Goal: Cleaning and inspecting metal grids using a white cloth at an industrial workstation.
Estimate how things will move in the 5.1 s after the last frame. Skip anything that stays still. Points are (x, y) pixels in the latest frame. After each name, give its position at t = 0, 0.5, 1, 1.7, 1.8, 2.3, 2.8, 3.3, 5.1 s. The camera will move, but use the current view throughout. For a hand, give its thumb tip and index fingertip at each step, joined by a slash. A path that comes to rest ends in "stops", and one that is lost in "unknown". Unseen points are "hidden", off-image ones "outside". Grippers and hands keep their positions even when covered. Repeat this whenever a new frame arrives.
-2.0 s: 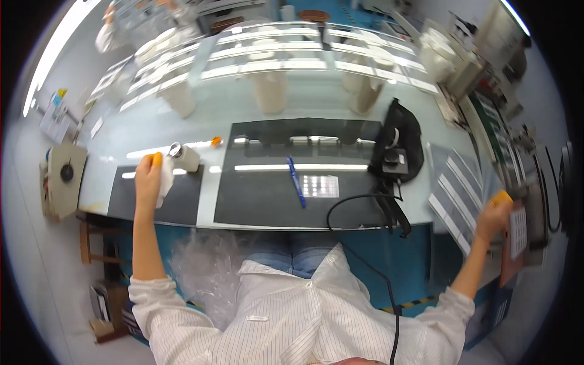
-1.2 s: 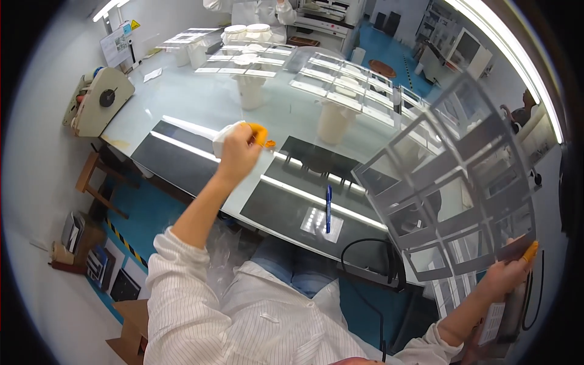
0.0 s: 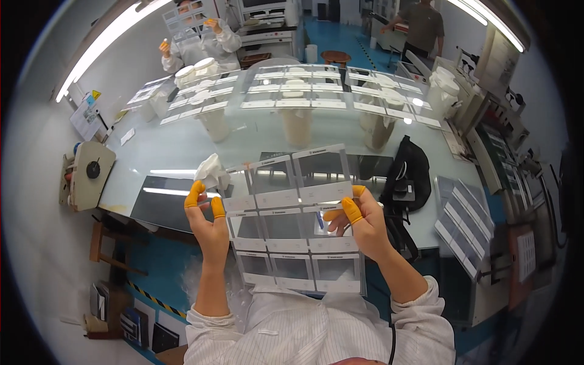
clear panel with grey grid frames: (294, 222) (290, 248) (294, 246) (290, 249) (293, 249) (297, 245) (292, 256) (331, 160) (262, 162)
thin clear protective film: hidden hidden hidden hidden hidden (293, 240) (284, 253) (219, 288) hidden
left hand: (220, 202)/(208, 186) (321, 182)/(321, 168) (333, 182)/(327, 176) (333, 175)/(329, 175) (334, 179)/(330, 178) (326, 229)/(321, 216) (321, 227)/(315, 223) (207, 322)/(203, 326) (240, 228)/(235, 217)
right hand: (349, 203)/(340, 195) (344, 231)/(335, 221) (352, 219)/(341, 214) (349, 222)/(337, 217) (350, 222)/(339, 218) (345, 219)/(340, 215) (331, 200)/(328, 198) (423, 99)/(414, 98) (324, 114)/(323, 90)

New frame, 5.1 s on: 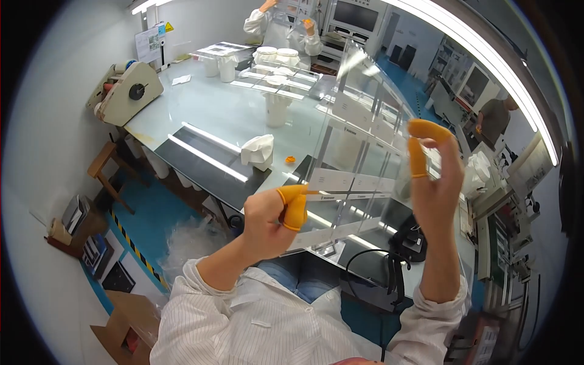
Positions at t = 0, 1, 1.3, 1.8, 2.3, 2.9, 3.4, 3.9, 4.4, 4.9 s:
white cleaning cloth: (257, 150) (257, 150) (257, 150) (257, 150) (257, 150) (257, 150) (257, 150) (266, 152) (241, 169) (257, 155)
clear panel with grey grid frames: (358, 160) (362, 211) (377, 174) (441, 108) (465, 51) (440, 71) (426, 100) (440, 116) (427, 112) (450, 88)
thin clear protective film: hidden hidden (371, 173) (280, 251) hidden hidden hidden hidden hidden hidden
left hand: (304, 205)/(303, 194) (384, 132)/(396, 109) (382, 186)/(394, 169) (250, 248)/(243, 259) (217, 254)/(217, 265) (221, 292)/(217, 298) (252, 173)/(254, 171) (271, 134)/(268, 133) (254, 134)/(254, 137) (262, 147)/(270, 140)
right hand: (416, 148)/(423, 133) (425, 216)/(433, 211) (441, 186)/(445, 185) (531, 122)/(530, 108) unknown

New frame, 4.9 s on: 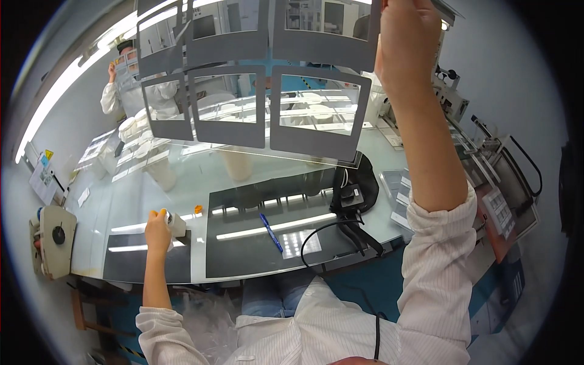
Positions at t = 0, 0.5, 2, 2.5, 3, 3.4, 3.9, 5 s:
white cleaning cloth: (168, 228) (267, 184) (298, 224) (253, 234) (222, 238) (199, 234) (210, 249) (209, 247)
clear panel with grey grid frames: (242, 59) (184, 51) (194, 64) (257, 60) (283, 77) (304, 101) (315, 137) (293, 169)
left hand: (164, 221)/(166, 210) (253, 170)/(265, 135) (281, 209)/(297, 193) (247, 212)/(254, 186) (214, 222)/(215, 201) (178, 208)/(190, 182) (204, 225)/(207, 209) (195, 223)/(198, 211)
right hand: outside outside outside outside (447, 26)/(433, 27) (443, 52)/(432, 49) (445, 100)/(440, 86) (442, 149)/(437, 133)

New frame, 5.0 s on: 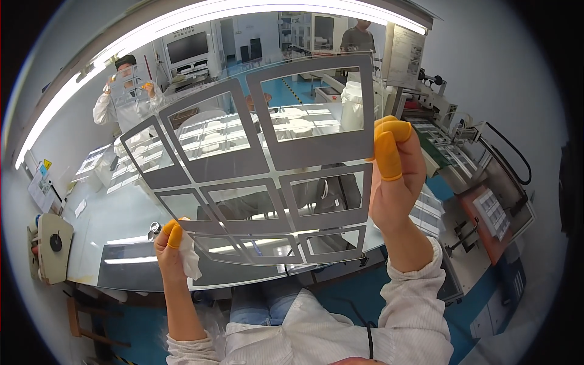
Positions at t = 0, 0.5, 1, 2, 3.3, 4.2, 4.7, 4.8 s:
white cleaning cloth: (189, 254) (134, 215) (142, 181) (133, 167) (196, 261) (188, 174) (199, 181) (200, 179)
clear panel with grey grid frames: (251, 178) (242, 162) (217, 196) (203, 223) (234, 146) (207, 142) (217, 142) (217, 140)
left hand: (176, 231)/(179, 221) (133, 209)/(121, 194) (135, 181)/(140, 162) (125, 164)/(139, 146) (241, 222)/(230, 229) (188, 155)/(196, 157) (198, 168)/(204, 166) (200, 168)/(205, 166)
right hand: (384, 146)/(379, 131) (362, 128)/(362, 113) (325, 125)/(316, 109) (285, 140)/(272, 129) (232, 118)/(233, 109) (202, 287)/(196, 268) (262, 265)/(256, 252) (281, 245)/(274, 235)

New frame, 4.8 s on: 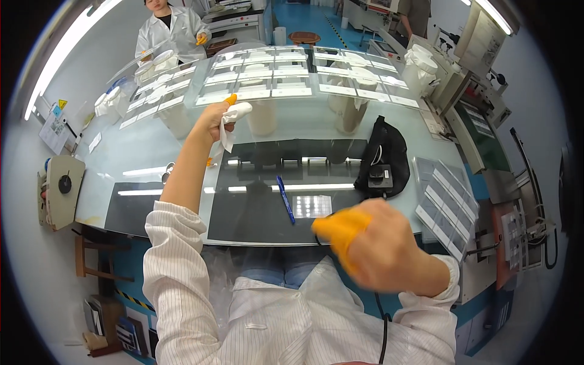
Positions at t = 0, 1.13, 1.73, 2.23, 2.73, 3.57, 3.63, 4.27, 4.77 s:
white cleaning cloth: (232, 120) (172, 175) stops
clear panel with grey grid frames: (447, 208) (446, 203) (460, 192) (324, 254) (232, 221) (241, 270) (241, 269) (250, 271) (249, 269)
left hand: (233, 106)/(240, 104) (165, 169)/(166, 161) (205, 161)/(205, 151) (220, 197)/(254, 195) (182, 250)/(183, 240) (262, 206)/(258, 193) (265, 210)/(259, 198) (273, 198)/(267, 196) (274, 236)/(265, 230)
right hand: (338, 245)/(333, 232) (426, 215)/(432, 216) (497, 215)/(500, 217) (336, 309)/(344, 309) (324, 213)/(339, 177) (297, 248)/(289, 232) (299, 249)/(290, 231) (301, 245)/(295, 232) (291, 217)/(291, 208)

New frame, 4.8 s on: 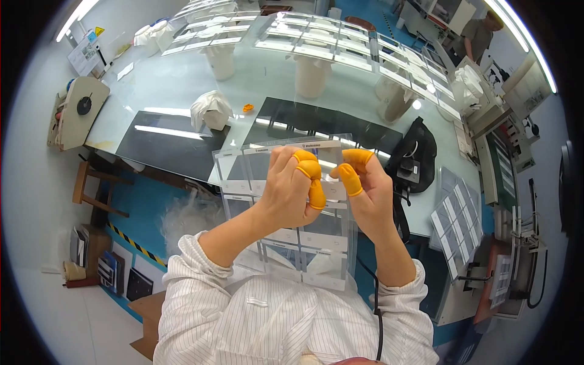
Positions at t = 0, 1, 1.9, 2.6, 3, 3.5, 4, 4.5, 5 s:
clear panel with grey grid frames: (287, 212) (350, 110) (367, 119) (306, 108) (327, 106) (299, 179) (308, 164) (328, 103) outside
left hand: (316, 187)/(313, 176) (212, 277)/(210, 271) (219, 156)/(234, 151) (258, 187)/(248, 174) (334, 233)/(315, 222) (299, 54)/(288, 10) (314, 65)/(333, 55) (302, 192)/(284, 193) (200, 278)/(197, 282)
right hand: (342, 172)/(342, 164) (478, 69)/(469, 65) (474, 86)/(461, 79) (369, 61)/(382, 34) (367, 90)/(387, 93) (408, 158)/(423, 155) (416, 137)/(425, 135) (461, 67)/(453, 57) unknown

